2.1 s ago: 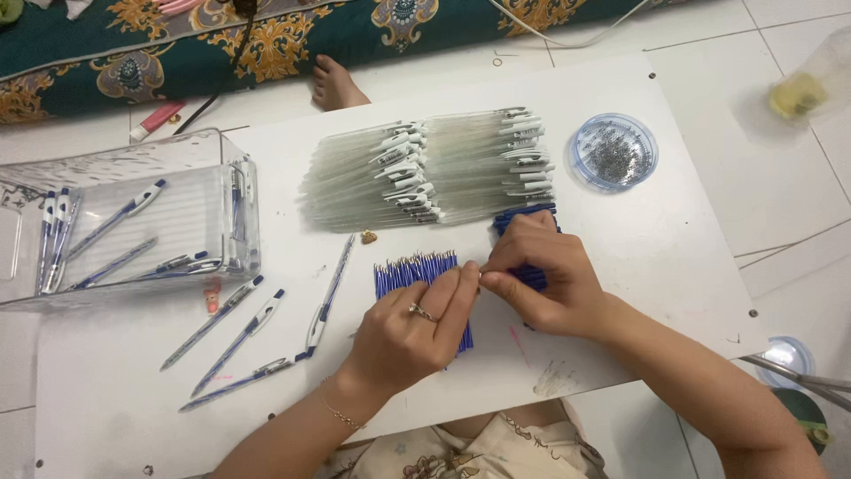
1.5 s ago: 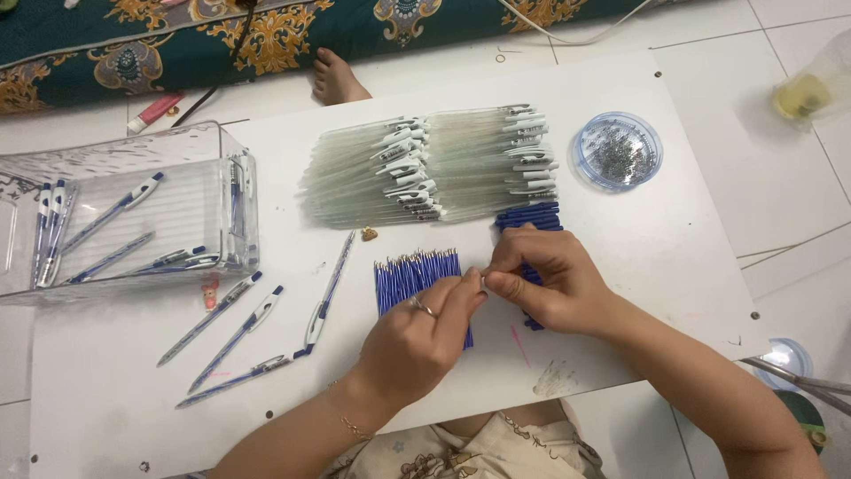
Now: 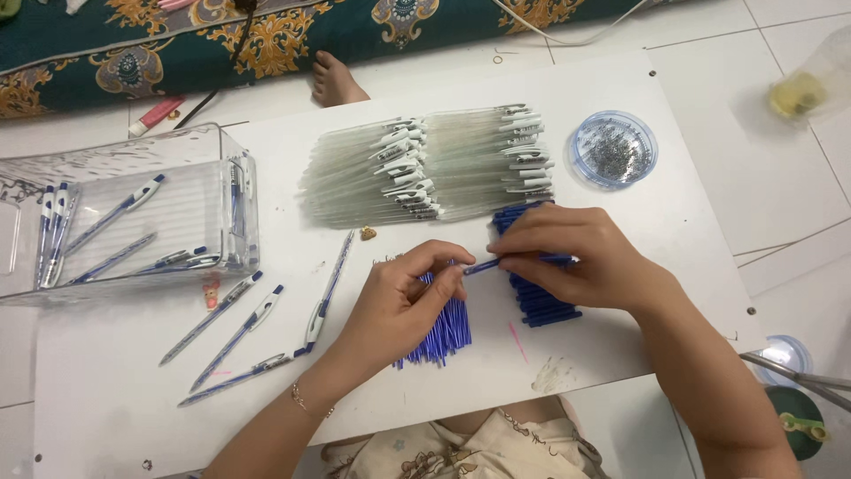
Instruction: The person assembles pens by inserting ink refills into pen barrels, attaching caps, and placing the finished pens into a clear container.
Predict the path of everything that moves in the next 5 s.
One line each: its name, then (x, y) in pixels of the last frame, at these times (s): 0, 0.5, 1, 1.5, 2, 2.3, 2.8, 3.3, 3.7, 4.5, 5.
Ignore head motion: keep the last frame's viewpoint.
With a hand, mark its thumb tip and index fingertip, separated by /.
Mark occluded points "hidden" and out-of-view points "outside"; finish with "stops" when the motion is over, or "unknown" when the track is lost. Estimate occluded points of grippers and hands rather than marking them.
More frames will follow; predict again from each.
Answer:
clear pen with white clip: (419, 295) (416, 293) (397, 272) (374, 272) (346, 260) (350, 254) (362, 254) (386, 264) (389, 257) (486, 130) (478, 132)
dark blue pen cap: (545, 258) (538, 228) hidden hidden hidden hidden hidden hidden hidden hidden hidden
blue ink refill: (479, 267) (481, 264) (483, 261) (486, 258) (478, 278) (452, 302) hidden hidden hidden hidden hidden
left hand: (454, 274)/(474, 263) (458, 279)/(472, 270) (471, 270)/(481, 270) (461, 265)/(461, 262) (415, 234)/(415, 235) (423, 235)/(425, 234) (445, 247)/(438, 258) (465, 266)/(458, 277) (461, 253)/(458, 259) (473, 311)/(467, 304) (461, 295)/(457, 290)
right hand: (502, 259)/(490, 254) (545, 231)/(542, 236) (482, 288)/(470, 280) (494, 259)/(489, 259) (512, 318)/(511, 320) (448, 345)/(458, 349) (458, 349)/(459, 347) (484, 260)/(451, 264) (611, 151)/(604, 130) (552, 128)/(538, 126) (537, 133)/(523, 127)

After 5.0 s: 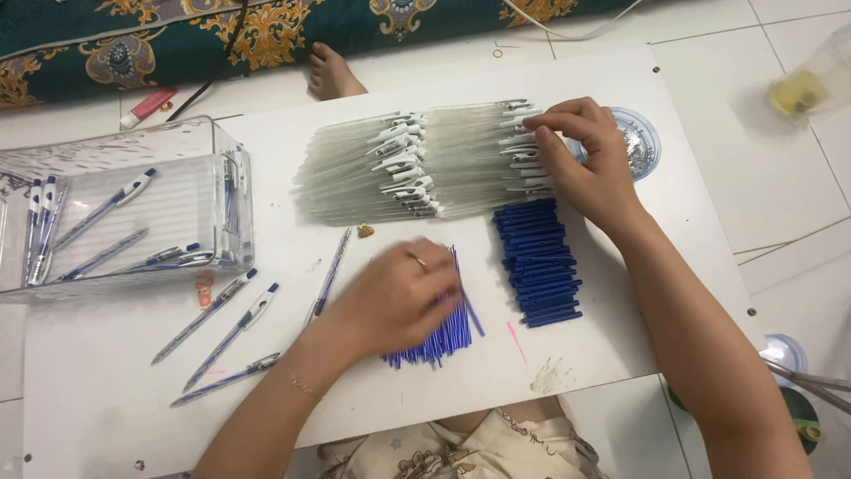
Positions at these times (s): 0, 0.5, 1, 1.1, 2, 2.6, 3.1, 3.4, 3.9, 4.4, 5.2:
clear pen with white clip: (328, 285) (329, 268) (389, 258) (393, 243) (415, 225) (457, 238) (459, 245) (459, 248) (417, 275) (409, 278) (413, 267)
dark blue pen cap: hidden hidden hidden hidden hidden hidden hidden hidden hidden (489, 241) (540, 217)
blue ink refill: (469, 299) (483, 279) (481, 276) (481, 279) (469, 288) hidden hidden hidden hidden hidden hidden
left hand: (460, 296)/(456, 291) (356, 252)/(339, 243) (369, 230)/(395, 210) (367, 230)/(396, 205) (396, 217)/(392, 211) (417, 235)/(424, 235) (421, 242)/(432, 240) (445, 252)/(444, 248) (468, 274)/(481, 236) (445, 258)/(476, 240) (417, 250)/(456, 235)
right hand: (539, 131)/(525, 125) (507, 193)/(499, 196) (491, 276)/(484, 280) (488, 280)/(480, 283) (485, 300)/(475, 302) (550, 209)/(543, 208) (564, 206)/(549, 226) (548, 207)/(539, 220) (503, 232)/(486, 246) (498, 237)/(486, 240) (549, 222)/(538, 222)

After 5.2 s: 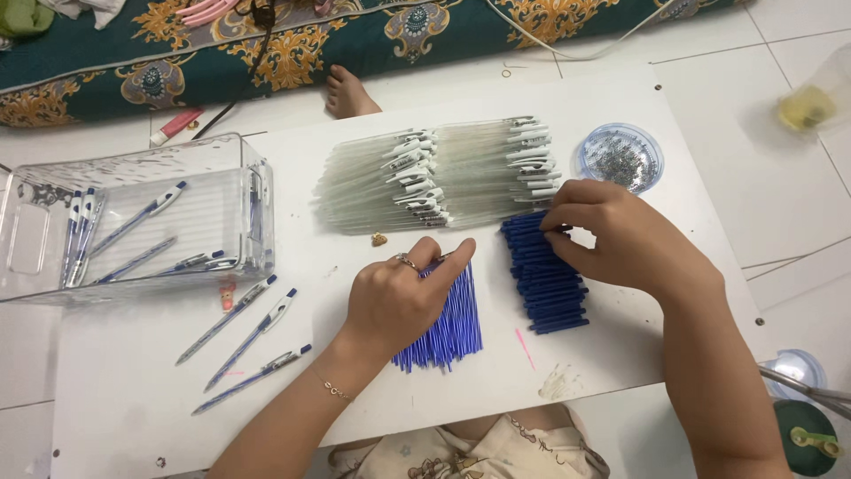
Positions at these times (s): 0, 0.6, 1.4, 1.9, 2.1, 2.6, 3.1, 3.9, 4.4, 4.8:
clear pen with white clip: (423, 273) (410, 261) (372, 253) (381, 261) (381, 260) (400, 264) (392, 249) (496, 145) (484, 146) (481, 148)
blue ink refill: hidden hidden (494, 264) (461, 310) (461, 310) hidden hidden hidden hidden hidden
left hand: (426, 260)/(464, 246) (468, 271)/(480, 271) (411, 235)/(438, 223) (415, 245)/(447, 233) (415, 244)/(447, 233) (468, 267)/(467, 275) (453, 246)/(469, 249) (348, 260)/(345, 248) (329, 336)/(329, 305) (321, 345)/(308, 302)
right hand: (553, 234)/(543, 234) (486, 281)/(476, 275) (517, 314)/(510, 311) (450, 363)/(460, 359) (450, 365)/(454, 360) (484, 272)/(462, 261) (607, 165)/(591, 158) (562, 145)/(551, 139) (539, 148)/(527, 145) (531, 152)/(519, 154)

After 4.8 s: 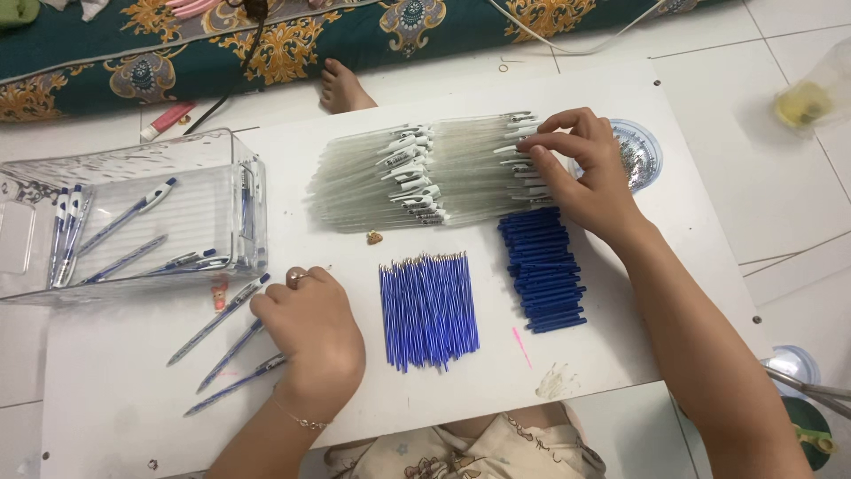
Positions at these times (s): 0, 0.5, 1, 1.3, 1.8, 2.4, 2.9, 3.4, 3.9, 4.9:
clear pen with white clip: (242, 343) (242, 343) (269, 319) (292, 292) (413, 284) (420, 279) (421, 286) (403, 263) (407, 262) (354, 249)
dark blue pen cap: hidden hidden hidden hidden hidden (491, 251) (501, 262) (519, 218) (532, 223) hidden
blue ink refill: hidden hidden hidden hidden hidden hidden hidden (472, 235) (479, 238) (464, 300)
left hand: (316, 344)/(303, 300) (285, 318)/(277, 289) (317, 288)/(309, 269) (326, 260)/(328, 257) (459, 273)/(479, 257) (453, 267)/(465, 254) (446, 271)/(481, 256) (433, 252)/(467, 235) (432, 248)/(461, 238) (408, 231)/(433, 213)
right hand: (530, 147)/(518, 150) (513, 175)/(511, 138) (525, 170)/(521, 147) (523, 171)/(518, 153) (471, 263)/(468, 263) (492, 250)/(485, 258) (519, 250)/(513, 258) (524, 210)/(523, 215) (544, 225)/(542, 225) (455, 318)/(465, 325)

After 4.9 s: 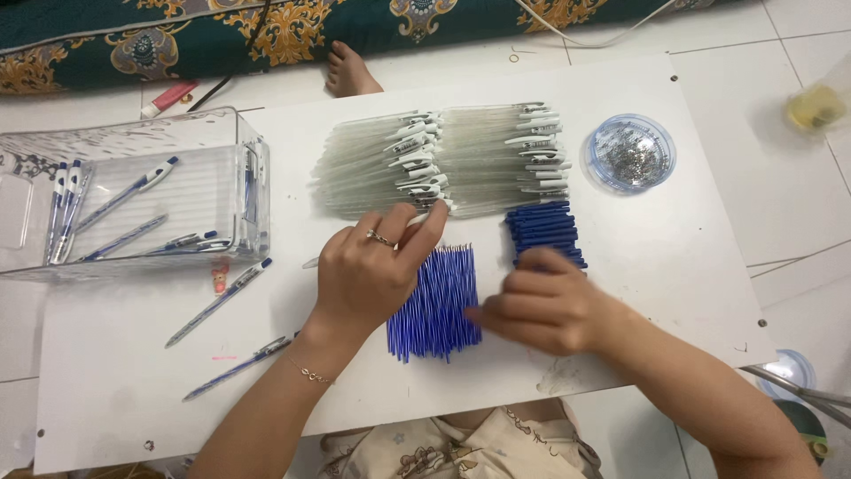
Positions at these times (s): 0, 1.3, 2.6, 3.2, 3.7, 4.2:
clear pen with white clip: (372, 241) (397, 261) (415, 264) (498, 120) (490, 130) hidden
clear pen with white clip: (243, 365) (243, 365) (243, 365) (245, 374) (278, 347) (422, 224)
left hand: (416, 223)/(442, 205) (468, 257)/(466, 265) (459, 260)/(467, 253) (272, 359)/(272, 339) (298, 334)/(302, 319) (451, 209)/(474, 196)
right hand: (461, 314)/(471, 321) (484, 252)/(463, 252) (491, 259)/(474, 241) (556, 126)/(545, 126) (541, 131)/(525, 135) (504, 186)/(496, 195)

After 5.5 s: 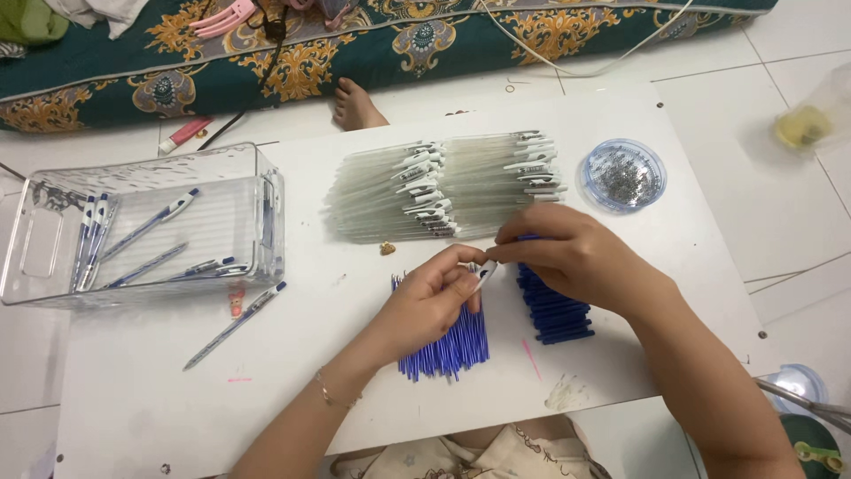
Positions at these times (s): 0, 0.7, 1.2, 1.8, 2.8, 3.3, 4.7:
clear pen with white clip: (459, 302) (464, 306) (449, 303) (469, 315) (453, 281) (406, 257) (360, 270)
dark blue pen cap: (521, 241) (525, 250) (553, 251) (551, 272) hidden hidden hidden
left hand: (471, 278)/(491, 265) (474, 284)/(492, 270) (465, 279)/(492, 266) (489, 283)/(506, 284) (478, 283)/(487, 266) (464, 270)/(477, 251) (437, 256)/(423, 263)
right hand: (512, 246)/(494, 256) (513, 250)/(502, 259) (564, 257)/(552, 257) (573, 274)/(562, 281) (500, 264)/(495, 261) (493, 260)/(480, 256) (452, 321)/(443, 327)

